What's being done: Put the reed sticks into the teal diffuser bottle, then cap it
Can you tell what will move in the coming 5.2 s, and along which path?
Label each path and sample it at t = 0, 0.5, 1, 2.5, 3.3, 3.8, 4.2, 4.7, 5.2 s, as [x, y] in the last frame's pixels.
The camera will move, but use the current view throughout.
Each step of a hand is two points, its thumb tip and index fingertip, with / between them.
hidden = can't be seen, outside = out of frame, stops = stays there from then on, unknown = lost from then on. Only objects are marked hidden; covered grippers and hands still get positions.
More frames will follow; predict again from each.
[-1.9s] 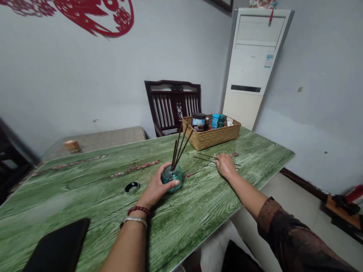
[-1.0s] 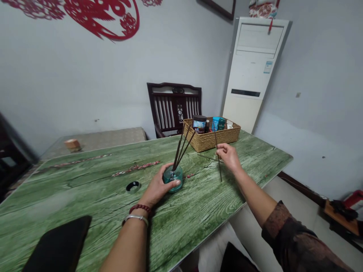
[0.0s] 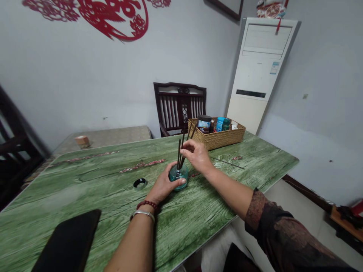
teal glass diffuser bottle: [179, 177] [179, 177] [178, 177] [179, 178] [174, 172] [170, 155] [173, 151] [177, 146] [177, 146]
bunch of dark reed sticks: [181, 151] [181, 151] [181, 151] [181, 151] [178, 146] [173, 132] [172, 131] stops
dark reed stick: [228, 163] [228, 163] [222, 160] [189, 142] hidden hidden hidden hidden hidden
left hand: [185, 180]/[179, 163] [185, 179]/[180, 164] [185, 179]/[179, 164] [185, 180]/[180, 164] [180, 173]/[172, 163] [174, 156]/[166, 149] unknown
right hand: [180, 151]/[180, 150] [216, 149]/[213, 149] [221, 159]/[221, 157] [186, 144]/[189, 143] [194, 166]/[193, 164] [193, 168]/[192, 167] [192, 169]/[192, 169] [201, 150]/[197, 140] [198, 156]/[194, 146]

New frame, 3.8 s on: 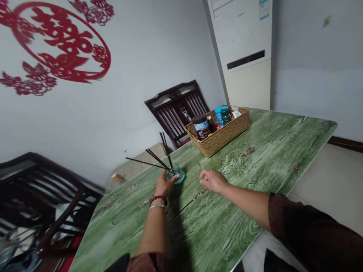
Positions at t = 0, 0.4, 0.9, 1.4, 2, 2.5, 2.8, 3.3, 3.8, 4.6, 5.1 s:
teal glass diffuser bottle: [176, 175] [174, 174] [172, 171] [172, 171] [174, 170] [178, 176] [183, 183] [193, 200] stops
black and silver ring cap: [152, 220] [152, 220] [152, 220] [152, 220] [152, 220] [152, 220] [152, 220] [152, 220] [156, 210] [183, 195] [185, 193]
bunch of dark reed sticks: [165, 155] [163, 155] [160, 155] [160, 155] [161, 154] [165, 162] [169, 177] [194, 146] [234, 164] stops
right hand: [202, 182]/[201, 181] [201, 183]/[201, 182] [194, 170]/[190, 157] [197, 174]/[192, 161] [192, 173]/[191, 168] [181, 184]/[186, 163] [174, 196]/[173, 183] [186, 156]/[185, 165] [230, 166]/[234, 160] [195, 213]/[186, 187] [192, 213]/[186, 188]

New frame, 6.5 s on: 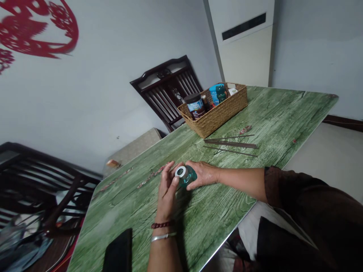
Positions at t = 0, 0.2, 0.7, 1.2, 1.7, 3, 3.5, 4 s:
teal glass diffuser bottle: [188, 176] [189, 176] [189, 176] [187, 176] [176, 175] stops
black and silver ring cap: [181, 172] [181, 173] [181, 173] [179, 173] [168, 173] stops
left hand: [178, 176]/[174, 164] [183, 177]/[171, 162] [186, 175]/[171, 163] [185, 174]/[173, 163] [170, 178]/[161, 170] [173, 193]/[165, 208] [174, 191]/[167, 208] [158, 176]/[151, 169]
right hand: [188, 191]/[182, 169] [188, 190]/[182, 169] [188, 191]/[182, 169] [186, 188]/[181, 169] [177, 189]/[174, 164] [188, 177]/[207, 175] [188, 174]/[205, 178] [178, 185]/[176, 162]

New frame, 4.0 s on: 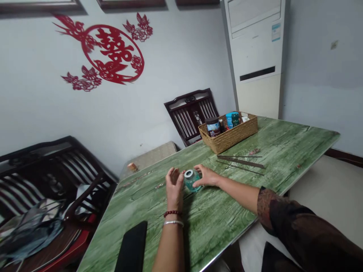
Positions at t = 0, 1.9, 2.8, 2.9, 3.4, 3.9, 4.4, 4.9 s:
black and silver ring cap: [189, 174] [189, 174] [187, 173] [182, 173] [173, 186] [175, 186] stops
dark reed stick: hidden hidden hidden hidden hidden hidden [239, 163] [216, 155]
left hand: [181, 175]/[175, 170] [174, 176]/[176, 168] [190, 176]/[181, 167] [186, 174]/[176, 171] [179, 185]/[176, 179] [189, 177]/[183, 168] [200, 182]/[191, 171] [200, 182]/[191, 171]
right hand: [193, 188]/[193, 169] [193, 190]/[192, 173] [193, 191]/[192, 173] [193, 190]/[192, 173] [194, 191]/[192, 174] [194, 189]/[192, 169] [235, 165]/[237, 164] [213, 151]/[212, 149]

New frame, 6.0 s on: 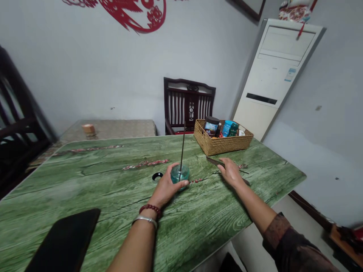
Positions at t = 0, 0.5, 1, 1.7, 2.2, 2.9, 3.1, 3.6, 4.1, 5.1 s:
dark reed stick: hidden hidden [217, 173] [222, 169] [195, 140] [183, 146] stops
dark reed stick: hidden hidden hidden hidden hidden hidden [219, 170] [215, 176] [223, 167] [182, 149]
right hand: [218, 166]/[218, 160] [217, 182]/[217, 172] [218, 184]/[217, 176] [221, 169]/[220, 170] [193, 140]/[196, 140] [218, 161]/[214, 160] [220, 174]/[217, 170] [215, 179]/[217, 176] [220, 162]/[219, 160] [183, 154]/[184, 150]

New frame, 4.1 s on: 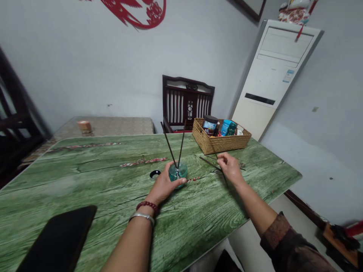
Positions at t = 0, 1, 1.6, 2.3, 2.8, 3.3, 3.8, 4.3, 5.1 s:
dark reed stick: [221, 166] [180, 147] stops
dark reed stick: [212, 165] [212, 165] [212, 165] [214, 173] [218, 158] [191, 138] [179, 146] stops
right hand: [218, 161]/[217, 159] [182, 152]/[183, 148] [219, 169]/[218, 165] [215, 174]/[216, 172] [216, 156]/[215, 156] [188, 138]/[191, 135] [184, 152]/[183, 149] [219, 166]/[217, 163] [217, 166]/[215, 168]

